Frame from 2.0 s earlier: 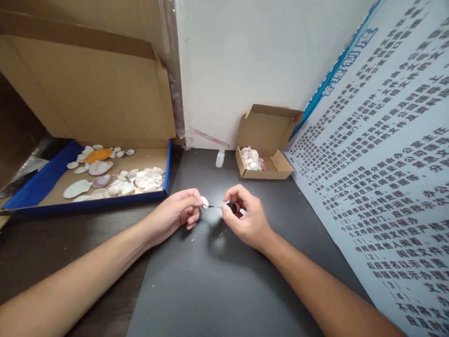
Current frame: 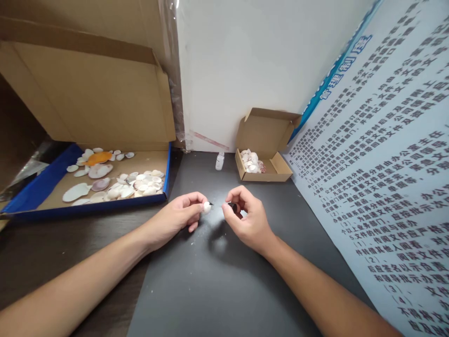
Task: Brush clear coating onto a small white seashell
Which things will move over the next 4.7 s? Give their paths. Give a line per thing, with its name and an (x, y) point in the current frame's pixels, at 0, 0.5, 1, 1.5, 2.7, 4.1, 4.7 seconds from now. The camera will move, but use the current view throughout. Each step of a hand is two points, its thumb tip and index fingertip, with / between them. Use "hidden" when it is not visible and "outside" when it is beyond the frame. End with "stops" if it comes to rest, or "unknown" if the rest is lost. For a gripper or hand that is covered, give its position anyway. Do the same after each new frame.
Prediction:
right hand: (224, 206)/(229, 205) (225, 206)/(228, 206) (225, 205)/(228, 206) (225, 205)/(229, 205) (224, 207)/(227, 206) (225, 201)/(230, 203) (223, 196)/(228, 198)

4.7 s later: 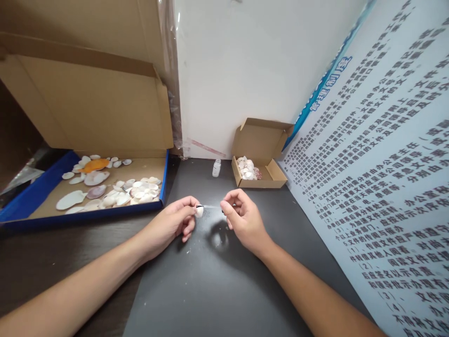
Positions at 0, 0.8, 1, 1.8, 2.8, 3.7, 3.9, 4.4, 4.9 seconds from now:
right hand: (219, 203)/(224, 205) (221, 204)/(222, 205) (223, 203)/(220, 203) (224, 205)/(220, 202) (220, 208)/(218, 206) (221, 208)/(220, 205) (222, 208)/(221, 205) (221, 212)/(219, 211) (220, 213)/(221, 207)

